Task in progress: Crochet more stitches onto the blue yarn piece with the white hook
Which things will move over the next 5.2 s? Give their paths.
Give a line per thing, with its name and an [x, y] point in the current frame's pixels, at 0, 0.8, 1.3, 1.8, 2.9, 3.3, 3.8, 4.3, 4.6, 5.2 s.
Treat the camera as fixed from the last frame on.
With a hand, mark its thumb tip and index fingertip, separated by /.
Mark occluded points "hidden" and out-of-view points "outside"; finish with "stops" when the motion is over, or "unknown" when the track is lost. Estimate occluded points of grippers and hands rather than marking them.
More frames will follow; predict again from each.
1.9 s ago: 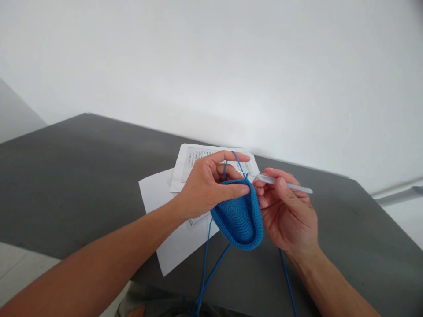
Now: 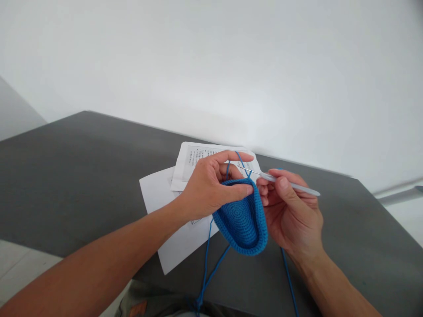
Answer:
blue crocheted piece: [243, 219] [248, 212] [245, 211] [240, 209] [249, 215] [246, 213] [250, 216] [252, 222] [253, 223] [248, 217]
white crochet hook: [283, 183] [286, 187] [286, 184] [282, 190] [286, 187] [284, 185] [281, 183] [279, 183] [279, 183] [277, 190]
left hand: [257, 194]/[253, 161] [257, 189]/[250, 159] [256, 184]/[249, 160] [251, 184]/[244, 162] [266, 191]/[253, 162] [264, 194]/[250, 160] [263, 196]/[247, 158] [261, 196]/[244, 155] [263, 197]/[243, 153] [261, 192]/[240, 155]
right hand: [278, 179]/[274, 172] [258, 181]/[267, 175] [261, 181]/[272, 175] [254, 183]/[262, 177] [269, 187]/[276, 180] [264, 184]/[273, 179] [265, 183]/[272, 177] [270, 178]/[268, 176] [270, 179]/[268, 176] [253, 189]/[263, 178]

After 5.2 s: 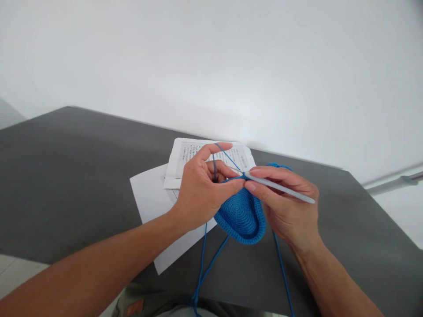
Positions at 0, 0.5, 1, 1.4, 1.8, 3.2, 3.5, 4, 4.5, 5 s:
white crochet hook: [270, 184] [279, 181] [279, 182] [278, 181] [277, 182] [277, 183] [277, 183] [277, 183] [277, 183] [273, 181]
left hand: [254, 187]/[232, 149] [255, 190]/[238, 148] [257, 186]/[240, 149] [258, 192]/[242, 147] [257, 194]/[243, 147] [258, 194]/[245, 150] [257, 194]/[246, 150] [256, 193]/[245, 151] [256, 191]/[245, 151] [257, 195]/[241, 149]
right hand: [246, 184]/[256, 172] [254, 179]/[266, 171] [256, 181]/[268, 174] [259, 183]/[268, 174] [258, 185]/[269, 176] [257, 186]/[267, 176] [257, 186]/[266, 176] [256, 186]/[266, 176] [258, 187]/[266, 176] [254, 184]/[263, 173]

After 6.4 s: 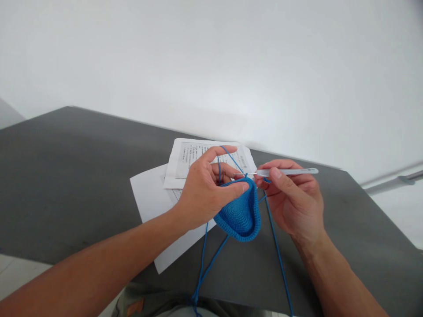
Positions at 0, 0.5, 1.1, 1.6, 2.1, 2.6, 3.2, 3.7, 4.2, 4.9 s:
blue crocheted piece: [239, 212] [238, 214] [236, 216] [235, 213] [233, 201] [237, 208] [235, 207] [234, 201] [232, 197] [230, 198]
white crochet hook: [278, 173] [287, 173] [296, 173] [297, 174] [299, 182] [290, 173] [292, 175] [291, 187] [270, 206] [253, 207]
left hand: [254, 192]/[238, 152] [253, 195]/[237, 156] [253, 195]/[238, 159] [248, 188]/[237, 158] [242, 182]/[234, 153] [243, 186]/[233, 155] [242, 184]/[233, 155] [238, 179]/[232, 154] [235, 174]/[230, 153] [236, 175]/[229, 157]
right hand: [271, 169]/[268, 168] [280, 170]/[271, 171] [285, 170]/[278, 172] [280, 172]/[277, 172] [273, 177]/[273, 175] [277, 168]/[276, 170] [276, 169]/[275, 170] [258, 182]/[256, 177] [244, 190]/[237, 184] [240, 193]/[229, 185]

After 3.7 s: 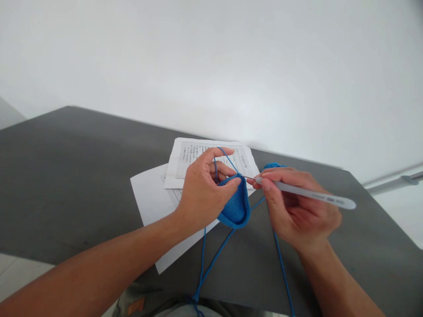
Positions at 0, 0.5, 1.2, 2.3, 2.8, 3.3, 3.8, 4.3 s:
blue crocheted piece: [235, 203] [233, 198] [232, 200] [237, 205] [233, 204] [229, 202] [223, 203] [221, 201]
white crochet hook: [295, 190] [272, 209] [255, 209] [278, 175] [282, 199] [266, 217] [272, 214] [272, 216]
left hand: [240, 181]/[233, 155] [237, 175]/[231, 153] [237, 177]/[230, 157] [252, 186]/[237, 154] [251, 178]/[233, 153] [249, 175]/[240, 147] [245, 183]/[234, 143] [242, 177]/[230, 146]
right hand: [260, 184]/[258, 180] [246, 192]/[239, 187] [242, 195]/[230, 187] [279, 164]/[267, 173] [256, 189]/[255, 181] [253, 201]/[241, 194] [257, 196]/[243, 192] [261, 203]/[243, 197]

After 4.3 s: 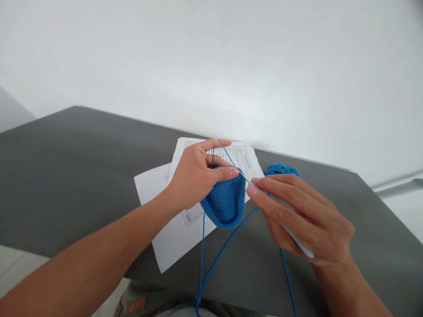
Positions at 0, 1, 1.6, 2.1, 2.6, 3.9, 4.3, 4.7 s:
blue crocheted piece: [224, 200] [216, 201] [215, 204] [214, 204] [212, 202] [226, 193] [222, 191] [218, 195]
white crochet hook: [276, 216] [302, 203] [304, 198] [306, 207] [295, 228] [261, 196] [254, 206] [271, 192]
left hand: [245, 175]/[233, 145] [239, 185]/[247, 150] [240, 191]/[251, 154] [236, 193]/[251, 159] [233, 191]/[248, 162] [248, 175]/[237, 145] [250, 174]/[244, 140] [244, 171]/[241, 141]
right hand: [264, 202]/[246, 196] [269, 198]/[262, 191] [274, 193]/[271, 187] [271, 202]/[267, 195] [267, 212]/[257, 207] [249, 190]/[245, 171] [243, 199]/[245, 177] [252, 197]/[259, 173]

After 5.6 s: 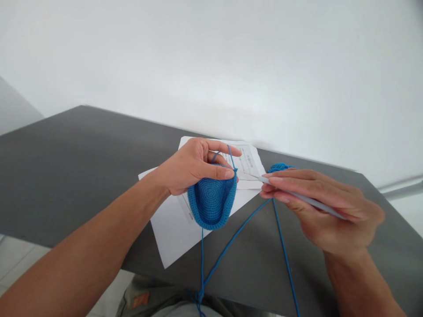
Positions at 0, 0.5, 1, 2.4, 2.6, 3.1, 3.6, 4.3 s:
blue crocheted piece: [212, 195] [207, 199] [207, 200] [226, 206] [226, 209] [224, 209] [226, 209] [204, 166]
white crochet hook: [296, 195] [298, 194] [292, 192] [273, 176] [274, 177] [291, 185] [287, 183] [266, 100]
left hand: [240, 177]/[242, 157] [235, 184]/[243, 166] [235, 185]/[243, 167] [248, 183]/[250, 156] [247, 185]/[251, 157] [244, 188]/[250, 161] [245, 189]/[252, 163] [217, 137]/[204, 136]
right hand: [271, 195]/[274, 180] [277, 198]/[277, 184] [275, 197]/[273, 185] [273, 175]/[269, 167] [273, 178]/[268, 168] [281, 184]/[278, 174] [274, 180]/[270, 172] [231, 100]/[244, 110]

